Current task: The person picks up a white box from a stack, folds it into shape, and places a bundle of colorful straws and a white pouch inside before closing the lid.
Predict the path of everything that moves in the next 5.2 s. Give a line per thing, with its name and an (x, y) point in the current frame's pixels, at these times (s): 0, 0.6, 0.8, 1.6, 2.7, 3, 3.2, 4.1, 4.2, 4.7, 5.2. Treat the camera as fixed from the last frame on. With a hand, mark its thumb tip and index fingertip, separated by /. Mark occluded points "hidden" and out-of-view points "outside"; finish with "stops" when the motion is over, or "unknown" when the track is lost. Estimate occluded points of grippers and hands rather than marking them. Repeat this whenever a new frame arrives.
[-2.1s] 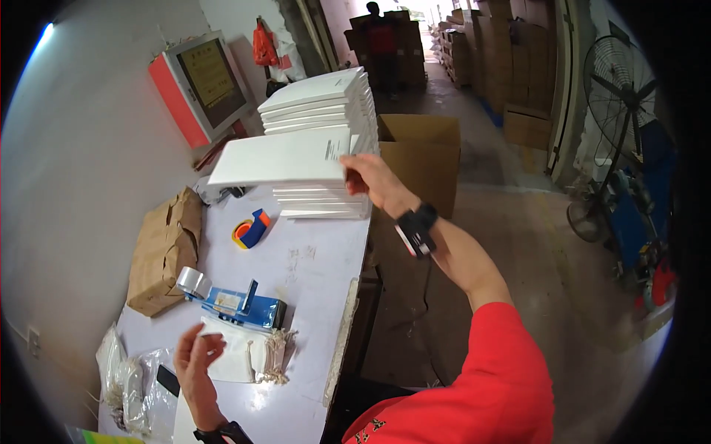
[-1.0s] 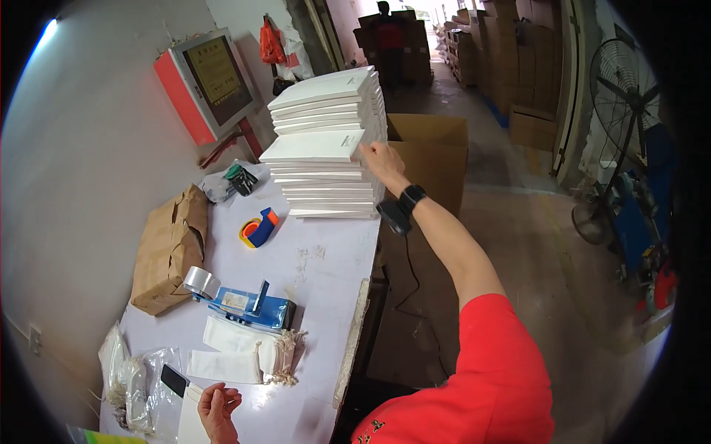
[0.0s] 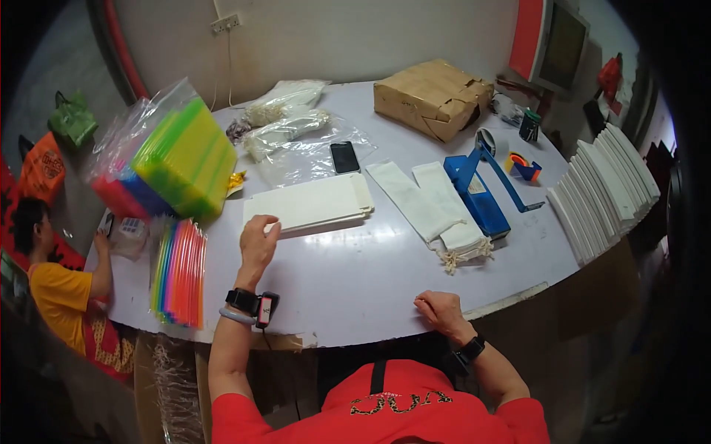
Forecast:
white folding carton: (310, 201) (306, 201) (318, 200) (302, 208) (384, 335) (401, 334) (405, 327) (406, 351) (404, 350) (406, 335) (373, 278)
left hand: (278, 226)/(276, 223) (292, 199)/(280, 186) (296, 199)/(284, 186) (291, 201)/(280, 198) (313, 270)/(312, 238) (324, 242)/(329, 222) (379, 283)/(387, 263) (391, 341)/(388, 326) (387, 336)/(383, 326) (384, 315)/(379, 313) (388, 249)/(377, 248)
right hand: (418, 303)/(421, 301) (404, 303)/(415, 304) (403, 302)/(414, 303) (400, 300)/(410, 300) (444, 327)/(446, 325) (441, 334)/(445, 333) (445, 328)/(445, 329) (438, 330)/(428, 331) (431, 326)/(426, 328) (436, 300)/(447, 290) (400, 258)/(411, 258)

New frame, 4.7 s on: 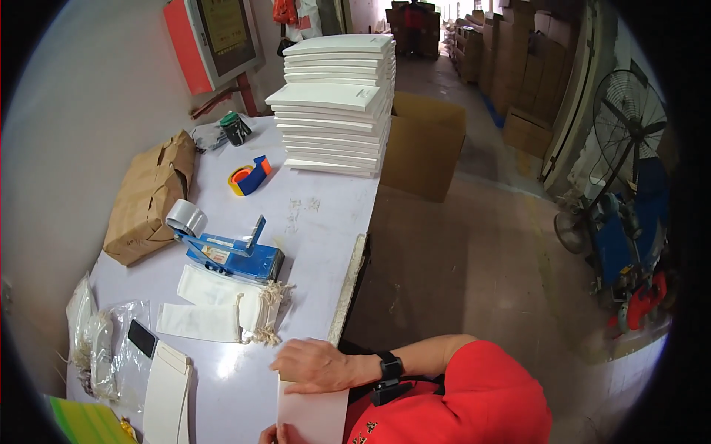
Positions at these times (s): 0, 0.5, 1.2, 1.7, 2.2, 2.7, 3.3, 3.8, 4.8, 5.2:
white folding carton: (313, 414) (252, 398) (249, 404) (250, 408) (244, 395) (264, 420) (186, 425) (202, 417) (228, 429) (228, 432)
left hand: (280, 427)/(278, 427) (227, 378)/(223, 386) (213, 398)/(213, 407) (214, 404)/(213, 411) (267, 408)/(236, 389) (244, 426)/(242, 426) outside outside/(146, 437) outside outside
right hand: (284, 390)/(283, 371) (242, 373)/(249, 360) (259, 404)/(235, 378) (262, 405)/(237, 380) (267, 387)/(243, 365) (266, 369)/(246, 342) (177, 400)/(121, 361) (187, 391)/(156, 379) (195, 409)/(194, 403) (205, 423)/(200, 410)

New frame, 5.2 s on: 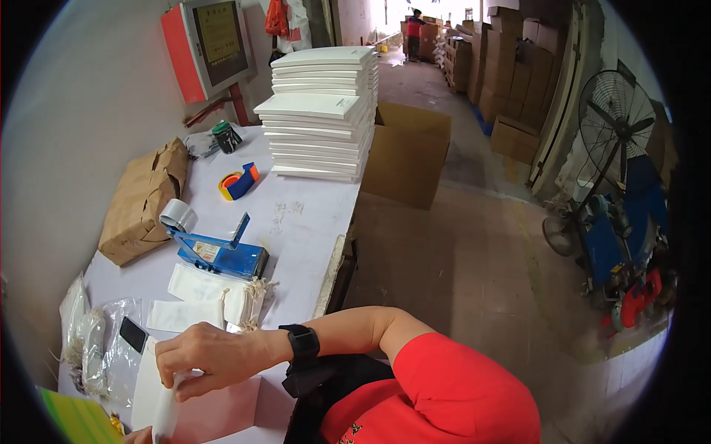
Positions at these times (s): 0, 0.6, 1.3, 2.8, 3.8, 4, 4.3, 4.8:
white folding carton: (207, 408) (209, 406) (199, 399) (195, 400) (205, 403) (208, 400) (209, 400) (211, 406)
left hand: (157, 437)/(149, 433) (152, 438)/(148, 432) (139, 430)/(133, 418) (135, 424)/(134, 421) (144, 424)/(146, 420) (153, 429)/(150, 421) (161, 441)/(155, 430) (172, 441)/(166, 430)
right hand: (185, 396)/(181, 383) (183, 401)/(172, 387) (165, 369)/(160, 377) (162, 382)/(158, 374) (179, 388)/(176, 382) (180, 384)/(175, 378) (176, 390)/(171, 382) (193, 397)/(190, 387)

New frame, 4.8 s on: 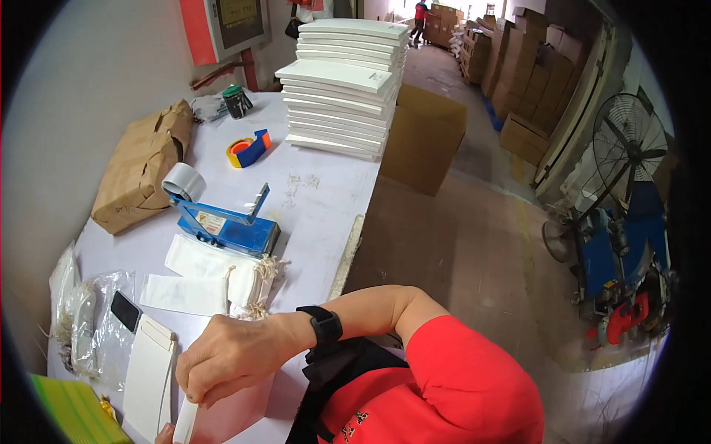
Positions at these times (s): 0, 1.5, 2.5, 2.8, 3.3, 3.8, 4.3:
white folding carton: (228, 412) (240, 377) (237, 378) (240, 378) (238, 382) stops
left hand: outside/(174, 439) (179, 428)/(166, 422) (177, 427)/(165, 423) (177, 432)/(165, 425) (182, 434)/(166, 430) (188, 438)/(171, 435) (180, 437)/(166, 430)
right hand: (208, 406)/(206, 394) (320, 27)/(316, 27) (353, 21)/(348, 16) (352, 20)/(341, 16) (336, 31)/(332, 34) (301, 56)/(299, 54) (332, 36)/(327, 39)

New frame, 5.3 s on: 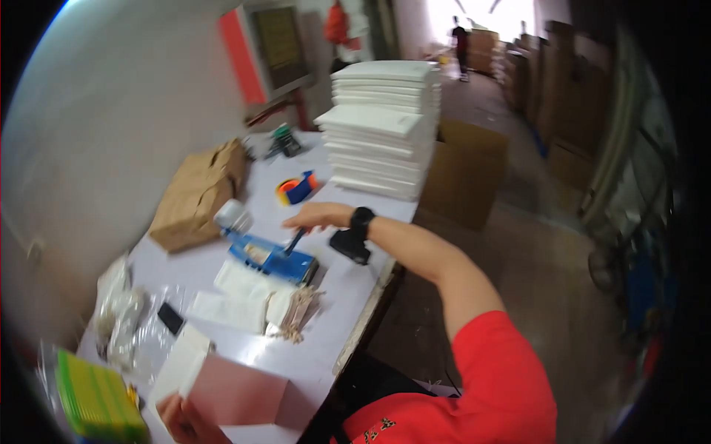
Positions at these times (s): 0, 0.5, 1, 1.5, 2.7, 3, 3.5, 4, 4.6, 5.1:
white folding carton: (234, 393) (233, 394) (237, 395) (229, 389) (235, 380) (237, 376) (236, 375) (234, 377) stops
left hand: (184, 405)/(177, 401) (188, 402)/(180, 399) (186, 404)/(180, 400) (189, 400)/(180, 397) (173, 394)/(170, 390) (171, 389)/(165, 384) (172, 386)/(159, 380) (170, 385)/(155, 378) (166, 385)/(154, 379) (170, 391)/(158, 386)
right hand: (283, 224)/(300, 232) (277, 233)/(287, 237) (273, 222)/(281, 220) (302, 235)/(314, 235) (328, 367)/(331, 363) (445, 230)/(440, 235) (368, 324)/(363, 320) (349, 363)/(347, 358) (339, 372)/(337, 367) (339, 384)/(332, 379)

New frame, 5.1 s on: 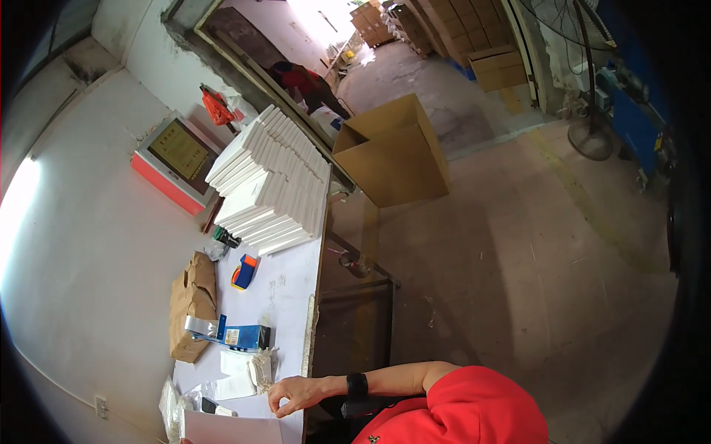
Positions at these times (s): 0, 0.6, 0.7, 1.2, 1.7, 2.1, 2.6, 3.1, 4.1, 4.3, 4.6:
white folding carton: (230, 430) (231, 431) (232, 431) (233, 431) (231, 427) (234, 429) (219, 433) (211, 436) (198, 434) stops
right hand: (281, 416)/(281, 413) (281, 420)/(282, 417) (281, 421)/(283, 418) (280, 423)/(284, 421) (282, 424)/(283, 422) (281, 426)/(283, 423) (237, 427)/(240, 422) (210, 436)/(215, 431) (194, 427)/(194, 425) stops

